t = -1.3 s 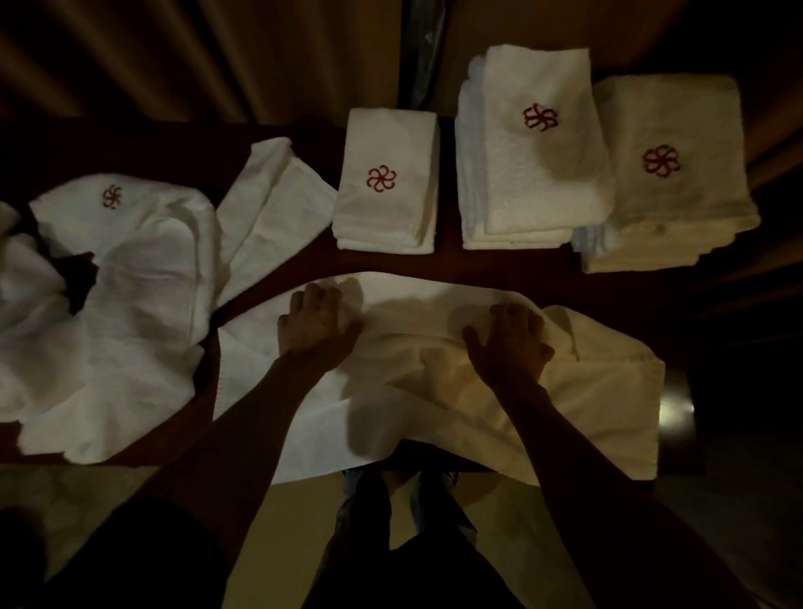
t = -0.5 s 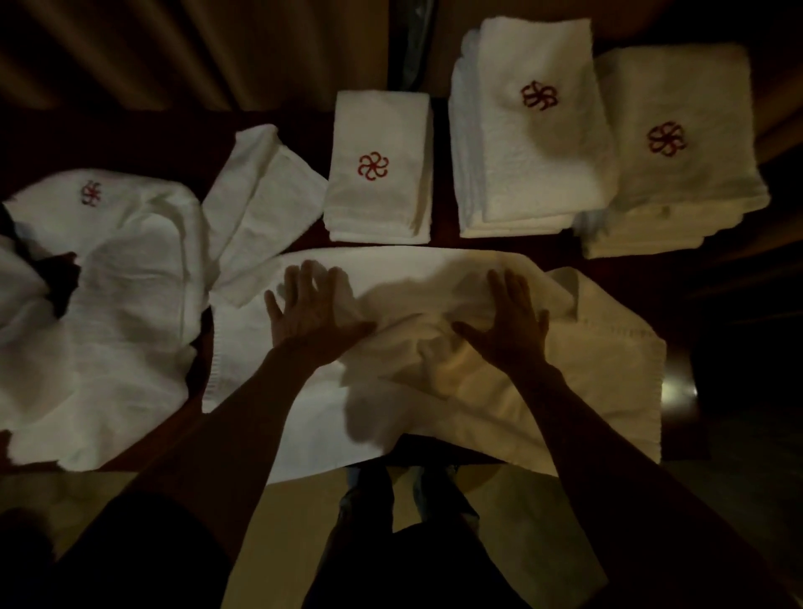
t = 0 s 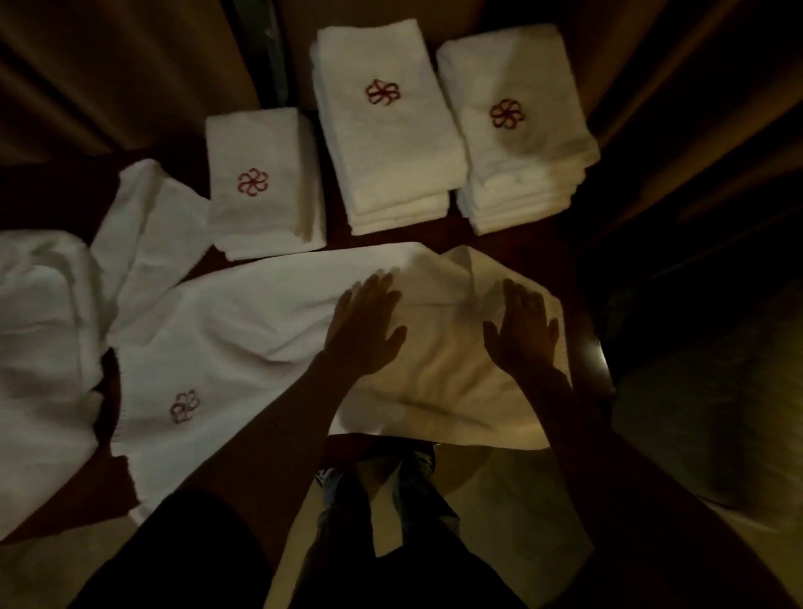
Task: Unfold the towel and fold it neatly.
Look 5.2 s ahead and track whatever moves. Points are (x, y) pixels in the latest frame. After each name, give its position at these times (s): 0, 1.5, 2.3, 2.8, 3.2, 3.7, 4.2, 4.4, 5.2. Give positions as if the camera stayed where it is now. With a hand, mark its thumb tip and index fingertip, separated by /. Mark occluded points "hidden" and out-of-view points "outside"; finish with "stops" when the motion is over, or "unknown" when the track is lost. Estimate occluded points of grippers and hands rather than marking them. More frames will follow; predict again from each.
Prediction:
white towel with red flower logo: (364, 358) (371, 345) (375, 348) (364, 356) (355, 359) (348, 359) (360, 362) stops
left hand: (406, 327)/(396, 295) (480, 302)/(461, 251) (215, 362)/(190, 338) (156, 365)/(158, 354) (149, 344)/(140, 305) (164, 321)/(133, 289) (172, 372)/(142, 341) (175, 411)/(155, 397) (239, 491)/(188, 420)
right hand: (487, 324)/(509, 284) (516, 293)/(544, 255) (291, 335)/(301, 303) (214, 343)/(227, 323) (205, 327)/(206, 301) (157, 330)/(193, 283) (208, 366)/(233, 310) (264, 384)/(282, 336) (344, 459)/(373, 378)

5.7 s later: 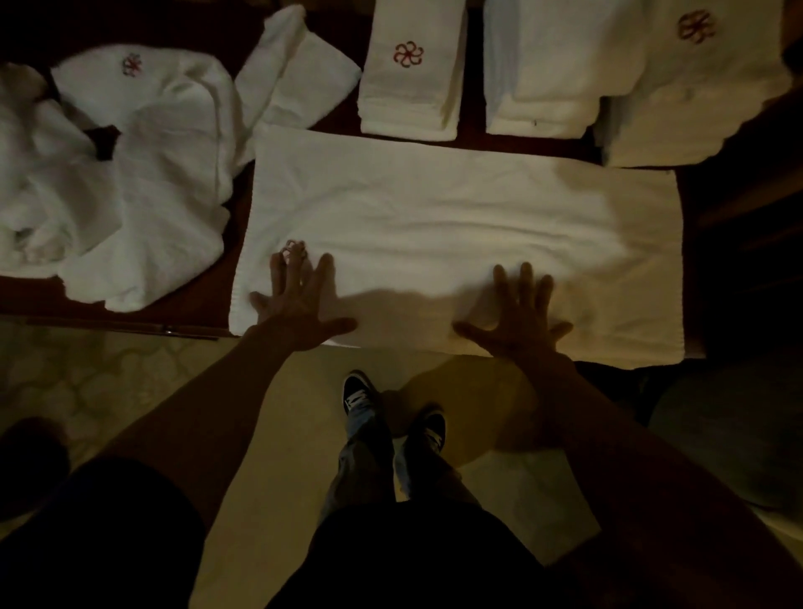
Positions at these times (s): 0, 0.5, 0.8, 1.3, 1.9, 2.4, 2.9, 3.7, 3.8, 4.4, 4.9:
white towel with red flower logo: (464, 251) (461, 248) (462, 250) (462, 250) (458, 242) (457, 240) (465, 258) (475, 269) (472, 267) (454, 256) (456, 265)
left hand: (357, 324)/(324, 254) (354, 293)/(319, 243) (323, 255)/(303, 218) (322, 202)/(306, 166) (264, 146)/(263, 123) (250, 137)/(253, 137) (246, 202)/(256, 197) (281, 261)/(276, 264) (281, 251)/(279, 251) (257, 203)/(253, 196) (254, 227)/(250, 222)
right hand: (455, 326)/(500, 266) (460, 301)/(503, 253) (454, 270)/(495, 226) (447, 228)/(485, 193) (367, 172)/(389, 139) (332, 168)/(349, 130) (377, 199)/(377, 190) (386, 267)/(390, 240) (389, 250)/(390, 222) (412, 239)/(439, 198) (429, 251)/(456, 216)

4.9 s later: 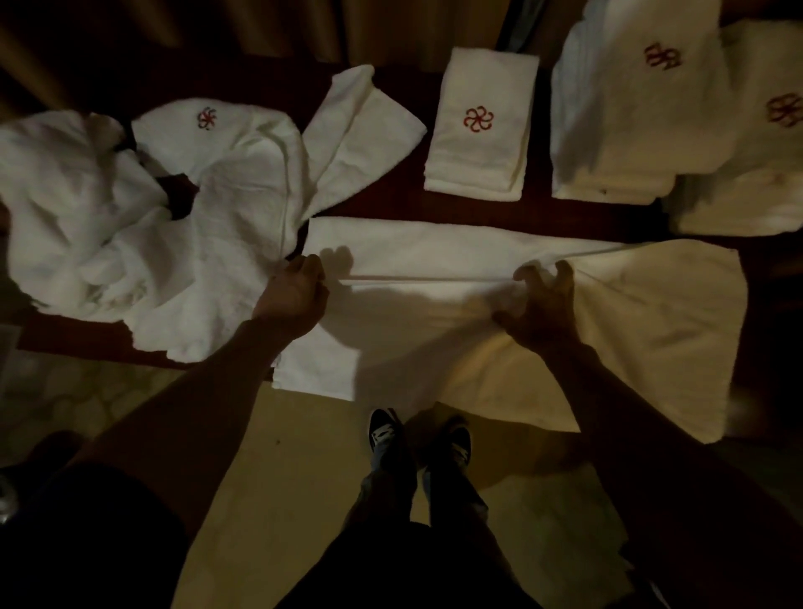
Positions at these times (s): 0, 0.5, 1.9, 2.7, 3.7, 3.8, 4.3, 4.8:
white towel with red flower logo: (514, 326) (510, 326) (500, 337) (504, 340) (486, 322) (486, 321) (504, 317) (505, 312)
left hand: (320, 286)/(315, 279) (317, 268)/(314, 264) (300, 273)/(303, 268) (360, 297)/(344, 269) (538, 284)/(535, 253) (574, 295)/(571, 267) (619, 289)/(610, 253) (634, 303)/(625, 278)
right hand: (490, 314)/(519, 279) (527, 292)/(534, 275) (500, 327)/(503, 327) (483, 339)/(497, 318) (644, 336)/(670, 306) (661, 339)/(700, 308) (695, 294)/(721, 283) (736, 270)/(743, 262)

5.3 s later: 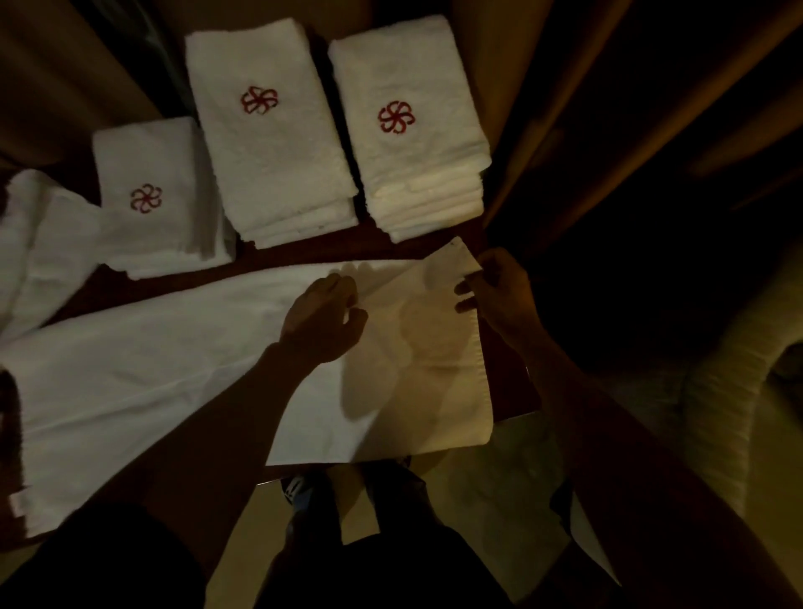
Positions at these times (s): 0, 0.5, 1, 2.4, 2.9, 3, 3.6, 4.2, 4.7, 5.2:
white towel with red flower logo: (263, 370) (262, 374) (280, 369) (281, 370) (284, 375) (283, 377) (285, 369) (280, 373) (256, 382) (260, 380)
left hand: (359, 309)/(349, 306) (364, 345)/(352, 337) (329, 345)/(314, 305) (234, 377)/(230, 363) (242, 392)/(219, 367) (244, 392)/(208, 357) (194, 406)/(143, 373) (66, 461)/(61, 429) (26, 439)/(29, 437) (90, 445)/(66, 403)
right hand: (470, 273)/(474, 268) (464, 328)/(460, 308) (461, 298)/(472, 285) (471, 328)/(471, 317) (443, 342)/(467, 310) (435, 340)/(462, 303) (396, 339)/(410, 290) (219, 390)/(221, 364) (228, 365)/(235, 369) (201, 420)/(218, 360)

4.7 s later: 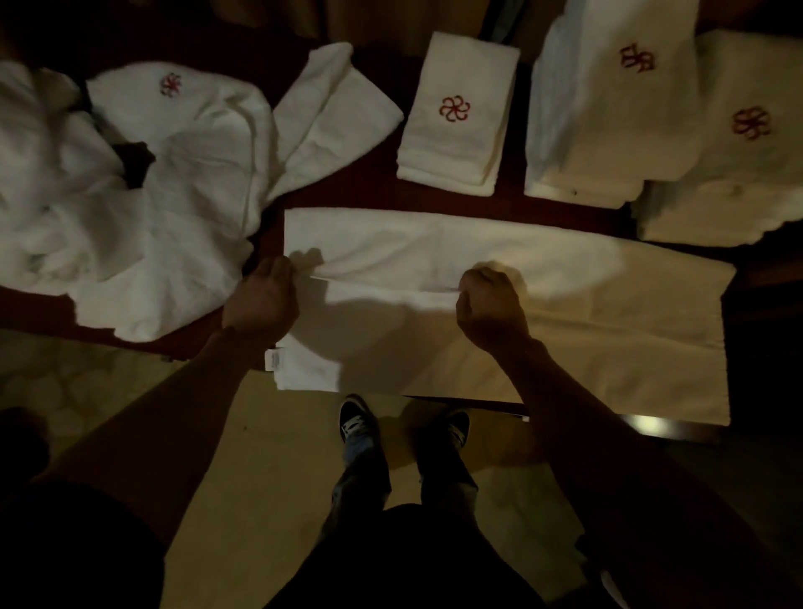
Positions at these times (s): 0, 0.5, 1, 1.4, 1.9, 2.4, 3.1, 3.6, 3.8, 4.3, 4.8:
white towel with red flower logo: (502, 311) (499, 311) (492, 300) (493, 304) (488, 308) (494, 271) (488, 250) (488, 253) (502, 257) (507, 260) (521, 270)
left hand: (289, 276)/(286, 276) (330, 305)/(312, 261) (332, 302)/(311, 260) (298, 387)/(290, 333) (282, 317)/(274, 318) (278, 233)/(275, 226) (299, 200)/(288, 204) (311, 221)/(283, 196) (359, 227)/(337, 194) (535, 298)/(538, 270) (576, 323)/(573, 294)
right hand: (471, 286)/(469, 293) (420, 324)/(447, 279) (410, 310)/(441, 264) (386, 388)/(403, 342) (390, 382)/(405, 357) (412, 261)/(415, 260) (415, 219)/(420, 219) (421, 230)/(441, 209) (446, 241)/(470, 218) (602, 332)/(629, 310) (655, 377)/(661, 354)

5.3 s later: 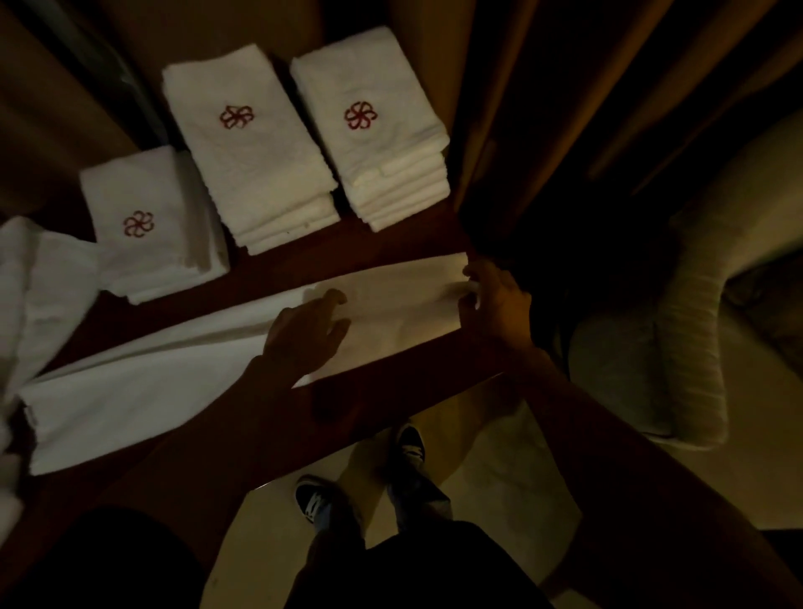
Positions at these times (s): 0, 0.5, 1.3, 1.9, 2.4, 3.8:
white towel with red flower logo: (257, 352) (271, 340) (258, 340) (277, 332) (235, 343) (166, 376)
left hand: (349, 318)/(344, 299) (324, 292)/(321, 289) (385, 293)/(375, 275) (444, 262)/(445, 240) (416, 244)/(408, 235) (226, 333)/(221, 303)
right hand: (463, 300)/(466, 272) (458, 260)/(463, 249) (437, 293)/(450, 261) (474, 299)/(485, 309) (450, 279)/(457, 281) (268, 344)/(285, 314)

